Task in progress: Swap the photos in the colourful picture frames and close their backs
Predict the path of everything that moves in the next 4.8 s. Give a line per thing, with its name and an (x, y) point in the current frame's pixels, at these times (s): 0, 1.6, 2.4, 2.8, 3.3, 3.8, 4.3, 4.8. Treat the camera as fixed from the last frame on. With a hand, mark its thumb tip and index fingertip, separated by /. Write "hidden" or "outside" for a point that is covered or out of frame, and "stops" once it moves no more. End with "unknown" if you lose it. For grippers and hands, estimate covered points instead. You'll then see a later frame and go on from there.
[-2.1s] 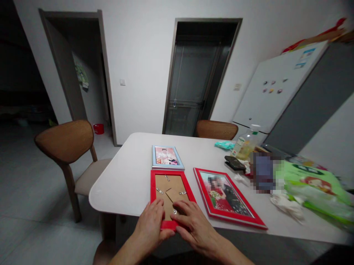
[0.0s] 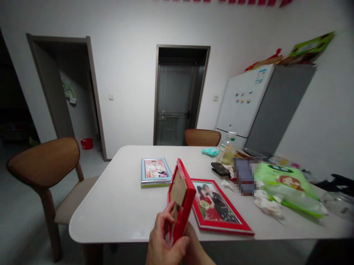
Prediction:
red picture frame: (181, 199) (213, 203) stops
light blue picture frame: (156, 170) (151, 176) (160, 215) (160, 219) (155, 218) (155, 218) (156, 219) (158, 218)
pink photo with cream paper insert: (156, 169) (151, 174) hidden hidden hidden hidden hidden hidden
left hand: (185, 236)/(177, 223) (149, 189)/(150, 187) (167, 249)/(174, 234) (169, 252)/(174, 240) (149, 261)/(150, 245) (150, 258)/(150, 238) (151, 258)/(151, 234) (150, 261)/(150, 230)
right hand: (171, 210)/(161, 209) (153, 193)/(150, 187) (176, 212)/(176, 196) (179, 215)/(177, 205) (161, 239)/(156, 239) (150, 222)/(147, 218) (148, 204)/(148, 203) (154, 196)/(152, 192)

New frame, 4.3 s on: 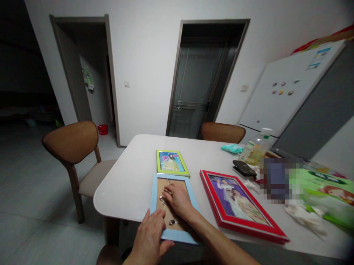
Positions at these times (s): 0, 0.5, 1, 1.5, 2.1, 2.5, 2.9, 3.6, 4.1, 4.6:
light blue picture frame: (174, 206) (176, 206) (175, 209) (179, 209) (178, 206) (180, 207) (186, 202) (179, 208) stops
brown backing board with stand: (173, 205) (175, 205) (174, 205) (176, 199) (136, 197) (134, 200) (123, 188) stops
pink photo with cream paper insert: hidden hidden hidden hidden (175, 203) (175, 203) (177, 191) (145, 199) (147, 200) (145, 196)
left hand: (168, 240)/(168, 219) (167, 242)/(167, 216) (168, 240)/(168, 225) (163, 221)/(161, 203) (124, 201)/(123, 193) (139, 205)/(140, 192) (186, 222)/(184, 191) (134, 205)/(129, 196) (135, 207)/(134, 198) (142, 209)/(144, 204)
right hand: (165, 191)/(164, 190) (170, 184)/(168, 180) (177, 213)/(177, 193) (181, 205)/(178, 193) (193, 203)/(193, 190) (196, 199)/(197, 184) (193, 188)/(197, 173) (195, 201)/(194, 191) (169, 211)/(163, 204) (161, 215)/(155, 210)

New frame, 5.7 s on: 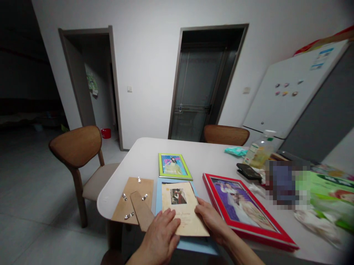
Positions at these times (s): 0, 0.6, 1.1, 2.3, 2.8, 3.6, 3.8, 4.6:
light blue picture frame: (183, 216) (183, 216) (183, 216) (183, 216) (183, 216) (183, 216) (178, 209) (178, 207)
brown backing board with stand: (134, 201) (134, 201) (134, 201) (134, 200) (137, 195) (176, 207) stops
left hand: (175, 238)/(181, 221) (180, 236)/(182, 221) (187, 252)/(181, 215) (156, 237)/(157, 207) (130, 214)/(130, 200) (173, 234)/(173, 221) (176, 252)/(171, 224) (172, 248)/(170, 229)
right hand: (194, 212)/(183, 197) (193, 205)/(192, 202) (190, 210)/(187, 204) (170, 208)/(169, 200) (144, 213)/(141, 198) (192, 229)/(184, 214) (194, 228)/(186, 216) (194, 222)/(186, 211)

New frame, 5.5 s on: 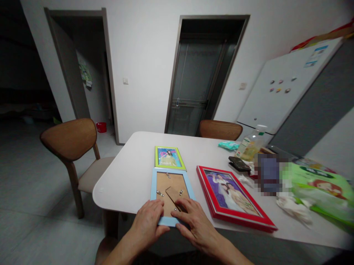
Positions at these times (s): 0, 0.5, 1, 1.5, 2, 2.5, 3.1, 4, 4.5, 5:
light blue picture frame: (171, 196) (172, 196) (173, 196) (172, 196) (171, 196) (171, 196) (174, 198) (232, 187) (232, 188) (231, 190)
lime green picture frame: (169, 158) (169, 158) (169, 158) (169, 158) (169, 158) (169, 158) (169, 158) (169, 158) (169, 158) (167, 174)
blue photo with cream paper insert: (169, 157) (169, 157) (169, 157) (169, 157) (169, 157) (169, 157) (169, 157) (169, 157) (169, 157) (167, 173)
left hand: (166, 230)/(166, 211) (167, 232)/(165, 216) (167, 232)/(166, 216) (166, 231)/(165, 216) (167, 231)/(166, 211) (166, 231)/(166, 209) (165, 229)/(169, 212) (223, 203)/(211, 183) (187, 179)/(182, 167) (171, 200)/(167, 188)
right hand: (179, 225)/(171, 215) (184, 193)/(181, 196) (187, 193)/(185, 193) (172, 190)/(170, 189) (160, 195)/(160, 200) (167, 173)/(168, 176) (183, 172)/(181, 172) (249, 185)/(246, 176) unknown

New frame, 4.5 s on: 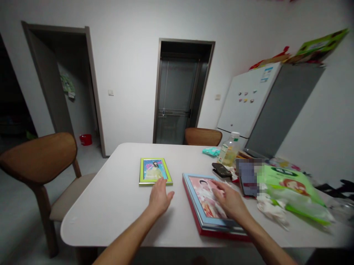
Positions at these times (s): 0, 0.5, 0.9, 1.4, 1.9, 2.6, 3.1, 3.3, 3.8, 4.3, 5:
lime green picture frame: (155, 171) (152, 192) (152, 212) (139, 200) (147, 207) (149, 208) (149, 209) (148, 209) (150, 208) stops
small brown backing board with stand: hidden hidden hidden (137, 203) (142, 207) (143, 208) (143, 208) (143, 208) (145, 207) stops
blue photo with cream paper insert: (155, 170) (152, 190) (152, 209) hidden hidden hidden hidden hidden hidden hidden hidden
left hand: (172, 195)/(167, 182) (155, 223)/(151, 208) (158, 247)/(166, 232) (128, 213)/(116, 194) (131, 237)/(125, 217) (135, 244)/(135, 231) (135, 245)/(133, 239) (135, 244)/(133, 238) (134, 245)/(133, 238) (135, 245)/(133, 238) (136, 241)/(135, 234)

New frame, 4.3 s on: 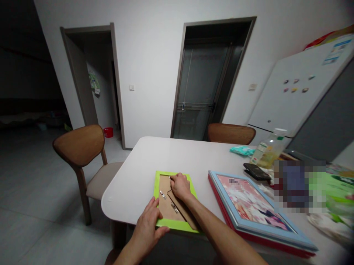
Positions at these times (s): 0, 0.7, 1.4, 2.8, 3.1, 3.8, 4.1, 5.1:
lime green picture frame: (176, 200) (178, 199) (177, 199) (177, 198) (176, 199) (184, 197) (185, 197) (185, 205)
small brown backing board with stand: (175, 199) (179, 200) (179, 199) hidden (132, 193) (130, 197) stops
blue photo with cream paper insert: hidden hidden hidden (173, 196) (173, 196) (176, 190) (162, 183) (152, 196)
left hand: (165, 229)/(163, 222) (166, 226)/(164, 219) (165, 226)/(165, 209) unknown
right hand: (172, 179)/(171, 180) (191, 193)/(186, 192) (178, 205)/(177, 193) (181, 206)/(182, 208) (192, 201)/(193, 199) (195, 192)/(188, 181) (197, 189)/(191, 183) (182, 208)/(179, 197)

